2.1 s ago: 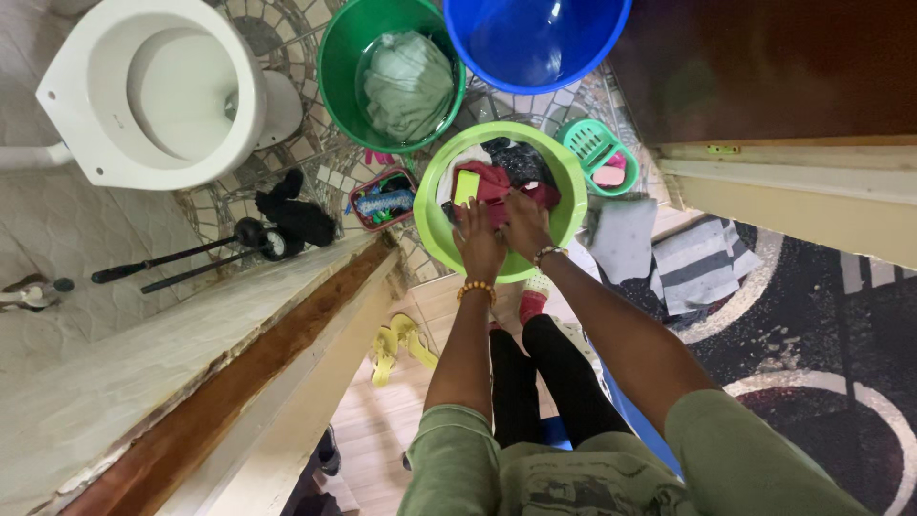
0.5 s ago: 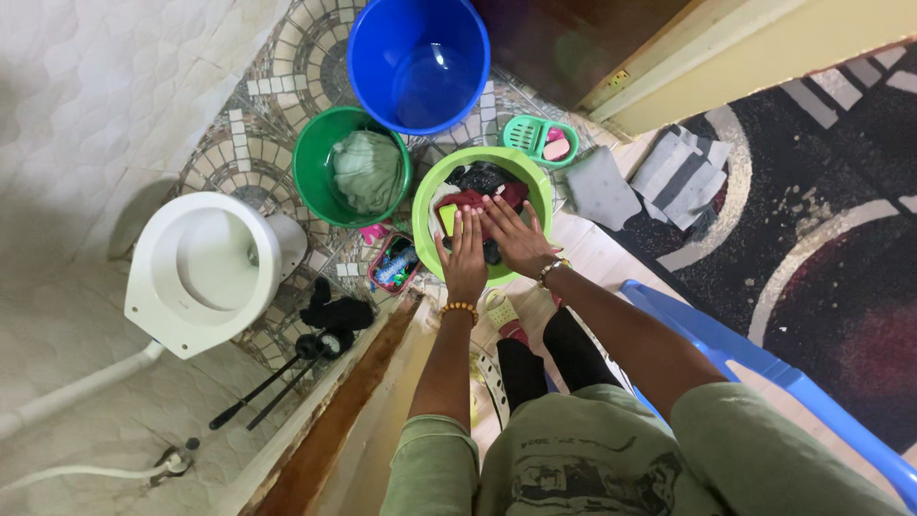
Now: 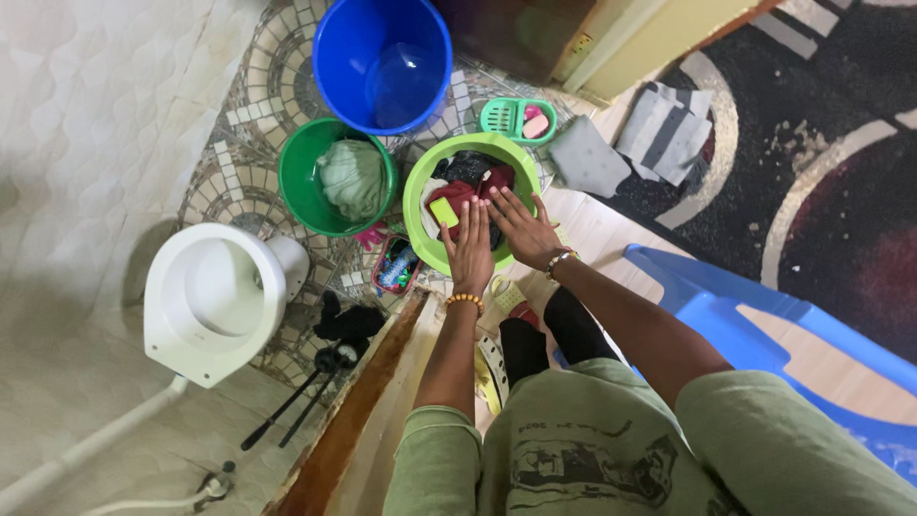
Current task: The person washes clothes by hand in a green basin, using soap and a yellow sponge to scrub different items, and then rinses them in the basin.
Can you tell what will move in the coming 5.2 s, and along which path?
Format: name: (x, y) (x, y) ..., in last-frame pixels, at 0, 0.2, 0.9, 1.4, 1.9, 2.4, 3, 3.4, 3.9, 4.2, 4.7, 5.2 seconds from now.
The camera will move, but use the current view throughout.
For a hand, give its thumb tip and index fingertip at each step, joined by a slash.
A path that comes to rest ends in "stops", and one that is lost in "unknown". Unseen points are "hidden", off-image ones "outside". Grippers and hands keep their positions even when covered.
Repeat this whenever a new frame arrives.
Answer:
folded plain gray cloth: (587, 158) (587, 158) (587, 158) (587, 158) (587, 158) (587, 158) (587, 158) (587, 158) (586, 157) (592, 149) (608, 145) (642, 143)
left hand: (476, 242)/(480, 202) (475, 244)/(481, 206) (478, 244)/(491, 205) (502, 236)/(517, 198) (542, 217)/(554, 179) (550, 207)/(560, 171) (544, 207)/(548, 184) (539, 204)/(540, 183) (533, 207)/(538, 181) (535, 209)/(540, 183) (548, 214)/(548, 186) (561, 215)/(557, 193)
right hand: (516, 232)/(488, 201) (517, 239)/(490, 204) (519, 244)/(498, 204) (540, 231)/(524, 194) (575, 207)/(561, 172) (578, 204)/(562, 173) (542, 208)/(542, 185) (535, 204)/(535, 185) (541, 202)/(541, 192) (559, 194)/(558, 192) (570, 191)/(568, 188) (589, 188)/(586, 185)

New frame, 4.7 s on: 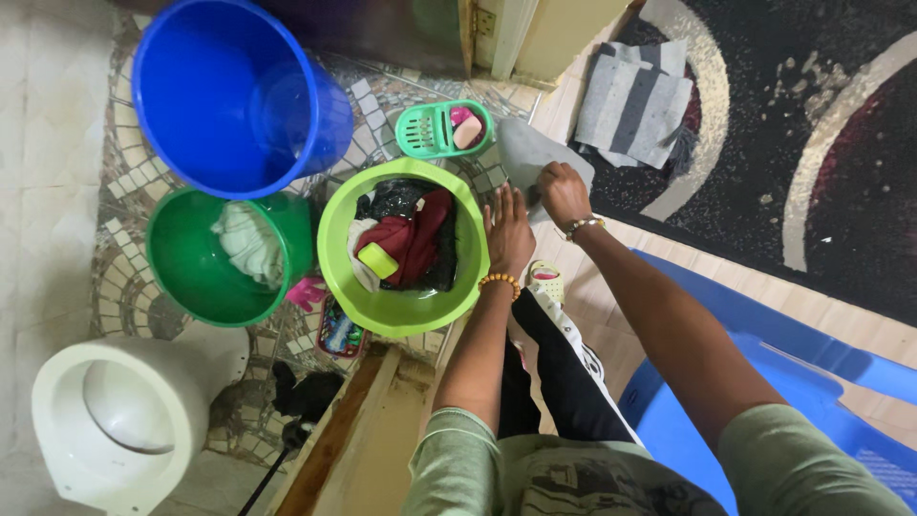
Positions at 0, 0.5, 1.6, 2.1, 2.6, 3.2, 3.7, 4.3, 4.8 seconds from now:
folded plain gray cloth: (539, 158) (548, 164) (541, 253) (559, 295) (517, 382) (476, 438) outside hidden outside
left hand: (523, 224)/(514, 188) (535, 229)/(523, 201) (520, 234)/(491, 231) (461, 234)/(508, 224) (473, 247)/(457, 218) (455, 263)/(411, 210) (374, 289)/(312, 223) (309, 323)/(250, 234) (472, 367)/(438, 242)
right hand: (546, 187)/(544, 184) (562, 190)/(556, 187) (561, 255)/(552, 247) (552, 303)/(541, 299) (586, 330)/(579, 325) (533, 268)/(505, 184) (649, 173)/outside (527, 199)/(508, 178) (527, 250)/(489, 173)

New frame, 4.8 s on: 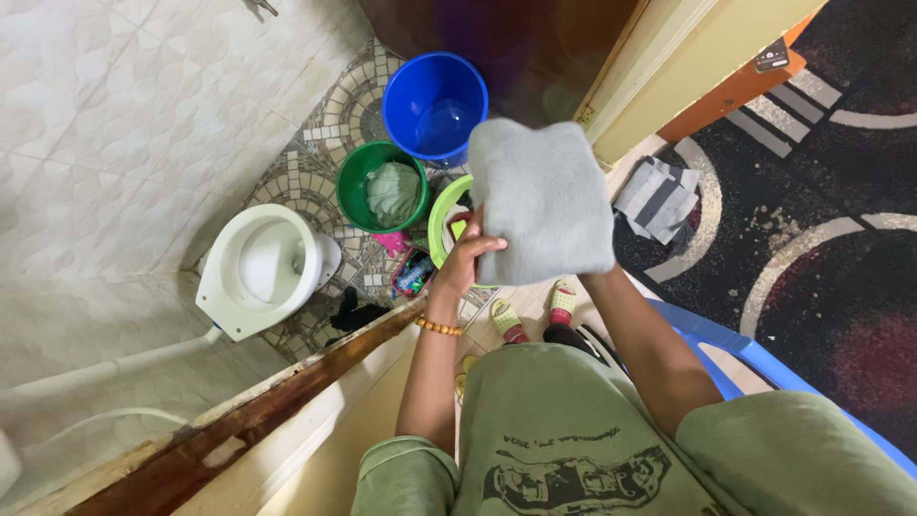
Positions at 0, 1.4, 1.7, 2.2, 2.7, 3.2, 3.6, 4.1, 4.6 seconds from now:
folded plain gray cloth: (540, 201) (541, 150) (519, 176) (492, 189) (500, 206) (504, 241) (505, 258) (509, 245) (512, 240)
left hand: (500, 241)/(499, 198) (476, 210)/(458, 200) (425, 195)/(469, 185) (470, 215)/(457, 190) (482, 250)/(471, 222) (489, 278)/(485, 269) (492, 293)/(484, 285) (514, 284)/(483, 255) (520, 308)/(512, 271)
right hand: (542, 200)/(534, 175) (578, 148)/(558, 148) (570, 155)/(551, 157) (556, 166)/(537, 156) (531, 228)/(531, 209) (533, 257)/(529, 248) (535, 277)/(530, 264) (538, 269)/(545, 264) (524, 293)/(517, 265)

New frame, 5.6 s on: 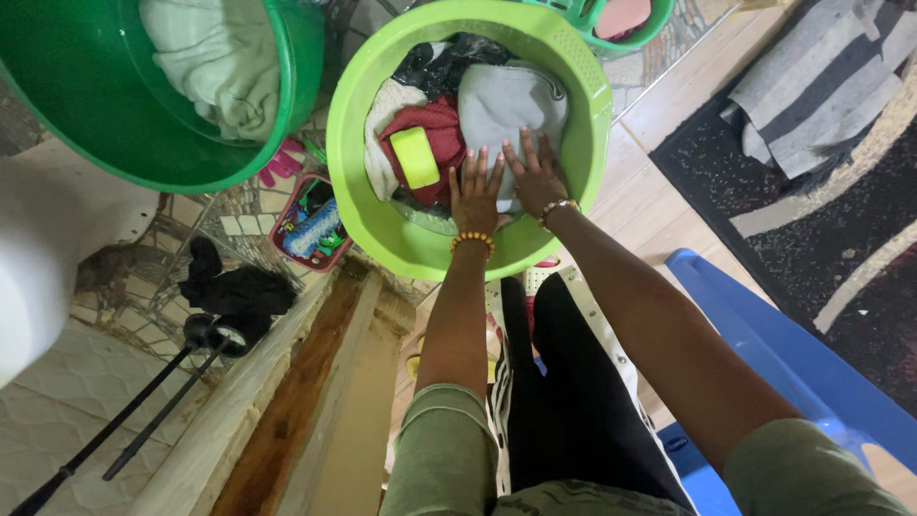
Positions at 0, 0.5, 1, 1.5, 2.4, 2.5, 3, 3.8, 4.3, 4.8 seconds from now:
folded plain gray cloth: (512, 122) (511, 128) (575, 139) stops
left hand: (509, 219)/(501, 152) (513, 221)/(500, 155) (503, 233)/(487, 171) (521, 234)/(511, 162) (537, 271)/(525, 181) (537, 277)/(524, 184) (550, 289)/(536, 189) (670, 229)/(653, 20) (713, 208)/outside (734, 167)/outside
right hand: (515, 192)/(503, 147) (517, 193)/(506, 145) (540, 196)/(510, 149) (600, 204)/(555, 146) (700, 250)/(667, 163) (704, 254)/(670, 164) (741, 223)/(679, 107) outside unknown

